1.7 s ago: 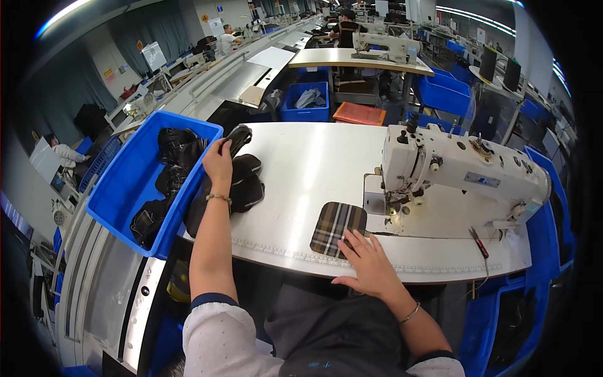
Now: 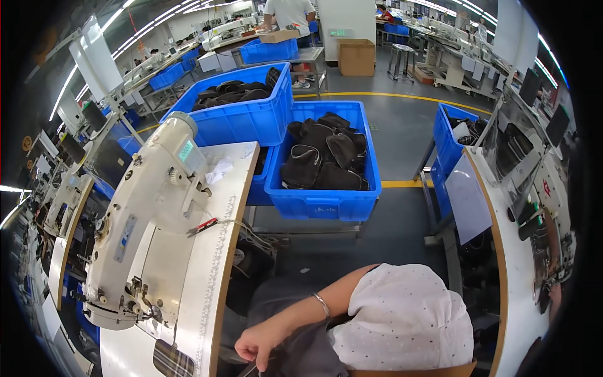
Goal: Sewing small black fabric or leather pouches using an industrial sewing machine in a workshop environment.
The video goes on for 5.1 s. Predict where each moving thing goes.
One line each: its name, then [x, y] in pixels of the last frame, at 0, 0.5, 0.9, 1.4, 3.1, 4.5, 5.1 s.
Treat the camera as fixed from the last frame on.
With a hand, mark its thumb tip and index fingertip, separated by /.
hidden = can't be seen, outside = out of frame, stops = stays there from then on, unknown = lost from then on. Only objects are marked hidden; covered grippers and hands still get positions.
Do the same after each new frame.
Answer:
black zippered pouch piece: [253, 371] [249, 370] [248, 372] outside [181, 360] [172, 348] [173, 346]
left hand: outside outside [253, 370]/[252, 366] outside [168, 336]/[166, 336] [149, 321]/[145, 319] [131, 335]/[131, 337]
right hand: [264, 372]/[256, 361] [257, 373]/[251, 362] [257, 369]/[257, 361] outside/[244, 376] [198, 341]/[192, 338] [181, 329]/[176, 325] [177, 331]/[175, 327]

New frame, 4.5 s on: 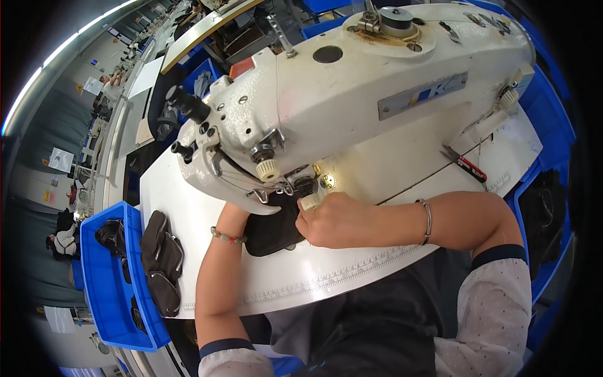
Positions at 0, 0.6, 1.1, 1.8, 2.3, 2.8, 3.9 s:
black zippered pouch piece: [273, 224] [273, 216] [244, 194] [261, 200] [261, 200] [263, 209] [279, 213]
left hand: [275, 170]/[271, 162] [231, 158]/[226, 158] [200, 152]/[202, 151] [204, 158]/[208, 172] [205, 170]/[208, 183] [269, 232]/[256, 222] [266, 214]/[268, 196]
right hand: [313, 224]/[313, 215] [306, 222]/[309, 216] [302, 230]/[307, 226] unknown

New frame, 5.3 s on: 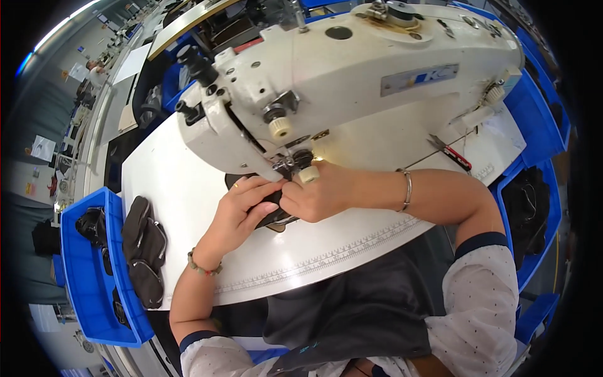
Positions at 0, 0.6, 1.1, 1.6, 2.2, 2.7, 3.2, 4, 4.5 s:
black zippered pouch piece: [267, 200] [268, 202] [263, 198] [265, 191] [265, 190] [265, 184] [258, 192] [270, 215] [273, 213]
left hand: [271, 203]/[277, 185] [279, 209]/[282, 200] [287, 212]/[291, 202] [281, 193]/[279, 185] [283, 192]/[282, 181] [285, 189]/[280, 177] [282, 184]/[282, 172] [281, 180]/[269, 174] [286, 212]/[284, 186]
right hand: [296, 200]/[303, 196] [321, 231]/[312, 219] [328, 238]/[316, 224] [320, 212]/[300, 191] [322, 212]/[324, 207] [321, 201]/[315, 193] [324, 198]/[314, 188] [314, 213]/[308, 202] [317, 221]/[300, 203]

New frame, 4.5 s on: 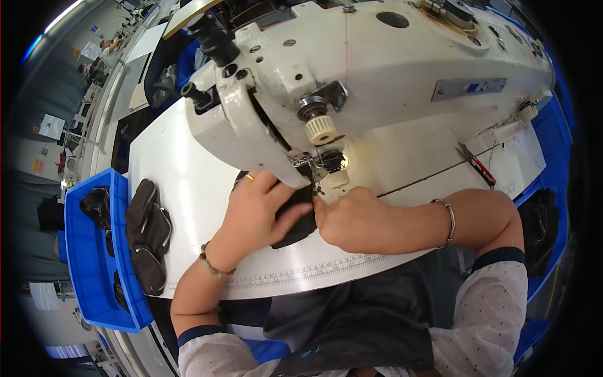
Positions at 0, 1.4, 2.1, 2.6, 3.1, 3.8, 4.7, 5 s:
black zippered pouch piece: [285, 207] [273, 191] [274, 193] [271, 190] [274, 192] [273, 181] stops
left hand: [301, 208]/[300, 180] [280, 198]/[290, 179] [296, 217]/[295, 187] [295, 206]/[299, 194] [304, 213]/[309, 201] [296, 182]/[294, 171] [301, 189]/[300, 173] [300, 189]/[298, 173]
right hand: [332, 220]/[316, 200] [325, 194]/[329, 192] [326, 197]/[333, 199] [326, 219]/[328, 214] [343, 238]/[341, 231] [325, 198]/[320, 190] [337, 204]/[339, 200] [338, 212]/[341, 207]

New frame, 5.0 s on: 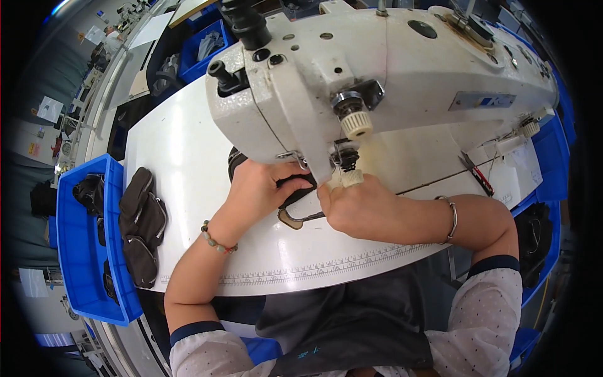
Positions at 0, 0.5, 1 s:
black zippered pouch piece: [276, 177] [274, 177] [272, 189]
left hand: [304, 187]/[303, 171] [307, 175]/[297, 160] [311, 170]/[292, 165]
right hand: [341, 212]/[344, 207] [340, 195]/[344, 193] [340, 193]/[335, 189]

